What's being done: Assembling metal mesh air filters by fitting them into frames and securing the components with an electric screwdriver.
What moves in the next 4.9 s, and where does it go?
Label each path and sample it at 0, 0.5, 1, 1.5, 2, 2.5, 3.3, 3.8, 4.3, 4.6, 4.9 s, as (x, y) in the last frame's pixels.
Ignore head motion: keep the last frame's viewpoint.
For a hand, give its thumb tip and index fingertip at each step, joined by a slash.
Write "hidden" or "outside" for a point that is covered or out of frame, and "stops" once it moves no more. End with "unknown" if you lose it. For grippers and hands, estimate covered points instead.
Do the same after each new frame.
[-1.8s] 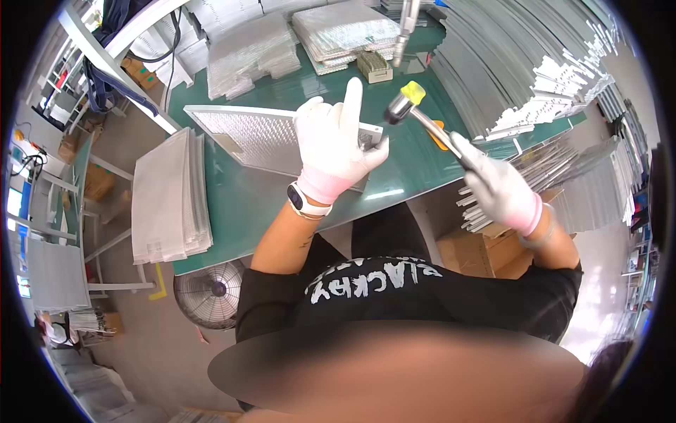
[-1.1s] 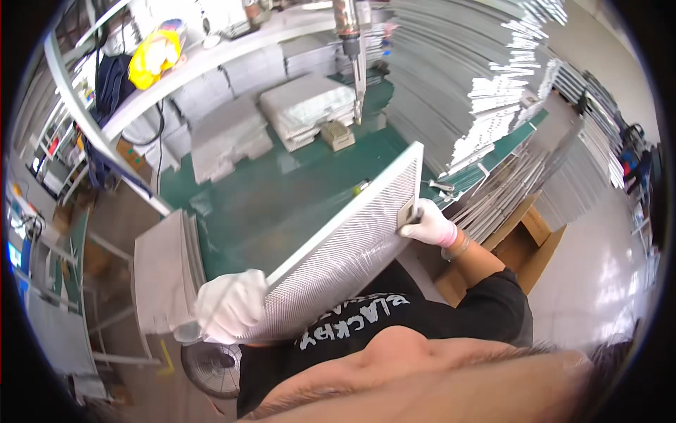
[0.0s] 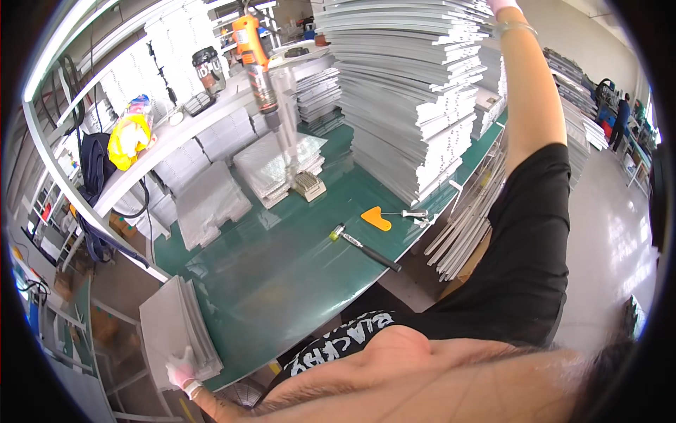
fine grey mesh sheet: (169, 333) (247, 277) (270, 280) (275, 279) (266, 276) (274, 283) hidden hidden hidden hidden hidden
notched metal mesh sheet: (211, 203) (211, 203) (211, 203) (201, 195) (259, 265) (267, 278) (268, 280) (263, 275) (263, 275) hidden hidden
shiny notched metal mesh sheet: (279, 159) (279, 159) (279, 159) (279, 159) (279, 159) (279, 159) (279, 159) (260, 148) (206, 261) (254, 270) (267, 276)
left hand: (184, 348)/(169, 353) (285, 327)/(266, 318) (276, 316)/(250, 308) (276, 312)/(251, 303) (265, 323)/(246, 319) (276, 329)/(257, 327) (273, 328)/(251, 311) (270, 332)/(240, 317) (253, 315)/(235, 306) (264, 315)/(229, 305) (272, 312)/(243, 301)
right hand: outside (335, 260)/(325, 245) (233, 188)/(233, 173) (214, 153)/(211, 140) (322, 279)/(309, 256) (325, 282)/(314, 261) (308, 249)/(303, 237) (278, 150)/(295, 135) (302, 301)/(290, 255) (315, 276)/(305, 240) (316, 278)/(310, 246)

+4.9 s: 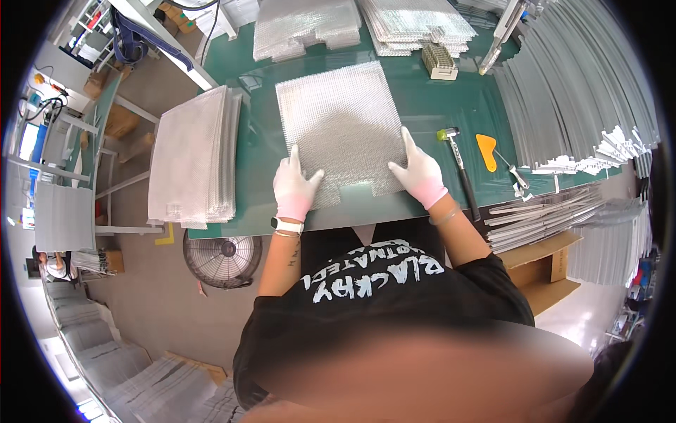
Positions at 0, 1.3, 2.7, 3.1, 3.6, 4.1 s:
shiny notched metal mesh sheet: (341, 133) (354, 165) (349, 162) (350, 166) (346, 167) (347, 174)
grey-green latch handle: hidden (438, 83) (371, 239) (372, 235) (368, 239) (362, 243)
left hand: (321, 174)/(294, 146) (327, 204)/(313, 171) (344, 233)/(350, 226) (351, 233)/(358, 230) (354, 233)/(364, 235) (354, 273)/(359, 260)
right hand: (392, 165)/(407, 128) (436, 89)/(446, 79) (378, 233)/(374, 236) (375, 230)/(371, 233) (386, 219)/(383, 229) (375, 233)/(368, 241)

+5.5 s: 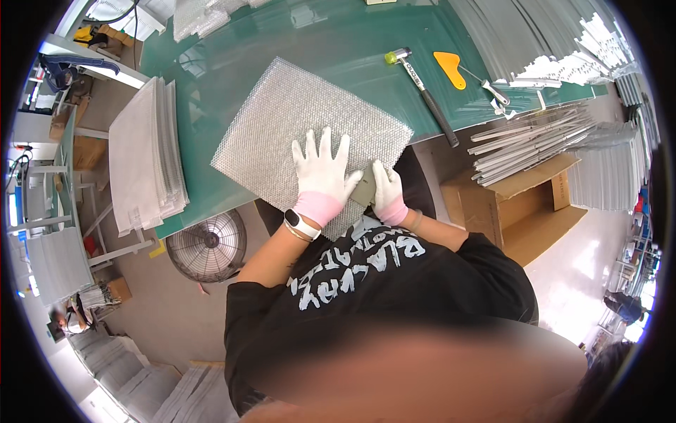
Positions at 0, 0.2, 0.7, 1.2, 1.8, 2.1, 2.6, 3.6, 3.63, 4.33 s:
shiny notched metal mesh sheet: (312, 140) (310, 137) (314, 96) (308, 73) (308, 73) (308, 73) (308, 73) (290, 77) (292, 78) (276, 68)
grey-green latch handle: (364, 188) (356, 187) (341, 154) (317, 120) (317, 120) (317, 120) (317, 120) (303, 120) (301, 125) (280, 115)
aluminium frame strip: hidden hidden hidden (517, 143) (489, 134) (477, 162) (475, 164) (392, 155) (392, 156) (381, 168)
left hand: (357, 171)/(344, 135) (347, 166)/(338, 131) (331, 167)/(334, 128) (384, 180)/(395, 160) (414, 146)/(422, 130) (432, 193)/(442, 182) (374, 282)/(360, 254) (285, 184)/(277, 170) (302, 188)/(293, 172) (333, 91)/(343, 84)
right hand: (370, 166)/(363, 170) (356, 162)/(345, 174) (471, 147)/(469, 141) (470, 167)/(466, 162) (444, 172)/(435, 166) (523, 132)/(516, 126) (543, 123)/(535, 106) (364, 63)/(357, 69) (360, 73)/(354, 77) (371, 134)/(364, 108)

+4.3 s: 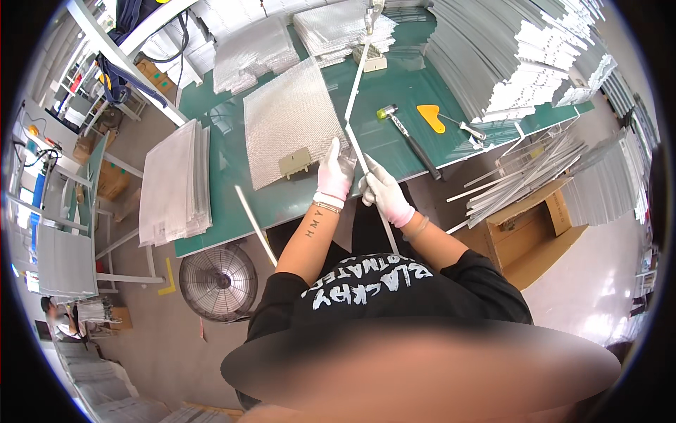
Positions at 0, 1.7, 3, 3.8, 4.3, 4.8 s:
shiny notched metal mesh sheet: (293, 123) (291, 129) (255, 27) (272, 76) (291, 125) (282, 128)
grey-green latch handle: (295, 162) (312, 170) (283, 109) (298, 147) (311, 175) (302, 168)
aluminium frame strip: (378, 206) (402, 206) (306, 180) (307, 175) (308, 178) (297, 167)
left hand: (337, 143)/(345, 138) (264, 190)/(255, 166) (208, 136)/(204, 126) (204, 127)/(198, 117) (234, 172)/(219, 158) (199, 153)/(195, 133)
right hand: (367, 176)/(362, 157) (357, 144)/(356, 141) (350, 75)/(347, 59) (353, 61)/(361, 64) (360, 114)/(357, 101) (360, 63)/(348, 55)

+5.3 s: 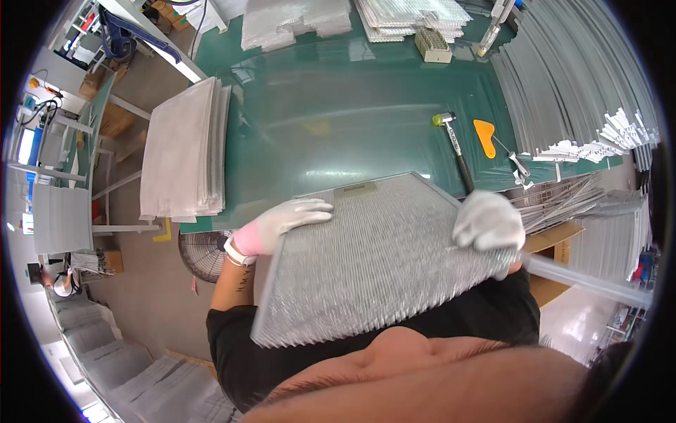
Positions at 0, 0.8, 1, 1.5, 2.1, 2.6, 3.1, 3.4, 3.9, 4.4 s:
shiny notched metal mesh sheet: (375, 259) (377, 268) (377, 264) (335, 139) (366, 241) (362, 256) (363, 256) (363, 257) (347, 167) (335, 107)
grey-green latch handle: (356, 190) (354, 184) (353, 182) (352, 177) (349, 174) (347, 182) hidden hidden hidden (344, 150)
aluminium frame strip: (354, 185) (428, 188) (426, 187) (355, 182) (350, 169) (347, 176) (380, 168) (407, 167) (361, 186) (347, 156)
left hand: (308, 245)/(328, 220) (377, 204)/(391, 178) (385, 187)/(384, 177) (210, 150)/(202, 138) (297, 236)/(313, 219) (285, 191)/(297, 181) (350, 196)/(365, 180) (376, 188)/(391, 170) (227, 227)/(228, 197) (220, 107)/(216, 93)
right hand: (494, 283)/(476, 248) (500, 306)/(477, 266) (487, 288)/(480, 255) (441, 94)/(430, 82) (466, 242)/(462, 225) (460, 261)/(461, 247) (461, 260)/(462, 243) (462, 262)/(463, 246) (444, 127)/(437, 116) (422, 63)/(449, 87)

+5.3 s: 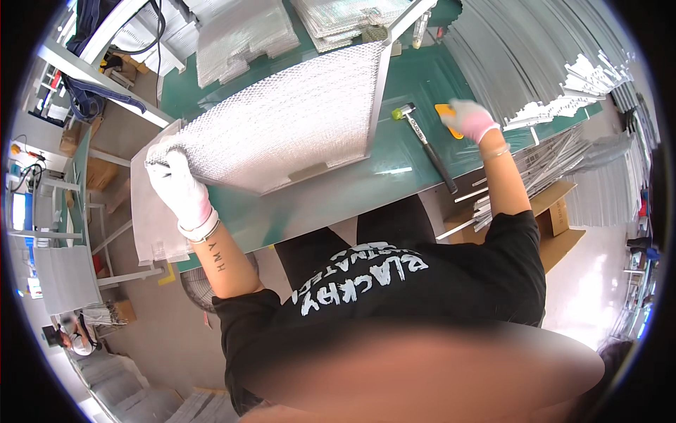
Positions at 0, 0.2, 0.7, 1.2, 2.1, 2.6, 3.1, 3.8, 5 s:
shiny notched metal mesh sheet: (285, 125) (286, 125) (286, 121) (282, 119) (287, 113) (286, 112) (280, 128) (276, 145) (261, 152)
grey-green latch handle: (308, 171) (308, 171) (299, 178) hidden hidden (302, 174) (305, 178) (304, 187) (281, 199)
aluminium frame strip: (315, 177) (316, 177) (302, 185) (327, 178) (348, 172) (306, 181) (311, 183) (310, 193) (283, 207)
orange plastic scraper: (448, 118) (447, 113) (381, 165) (260, 188) (269, 183) (438, 134) (443, 134) stops
left hand: (171, 147)/(170, 138) (172, 146)/(172, 136) (187, 128)/(186, 131) (195, 111)/(193, 118) (193, 107)/(191, 104) (190, 110)/(190, 107) (184, 129)/(181, 123) (186, 148)/(182, 133) (189, 139)/(157, 143)
right hand: (448, 115)/(453, 111) (458, 128)/(460, 118) (405, 160)/(398, 148) (281, 182)/(278, 179) (288, 180)/(283, 174) (437, 111)/(445, 90) (346, 66)/(354, 72) (360, 79)/(324, 56) (271, 98)/(207, 104)

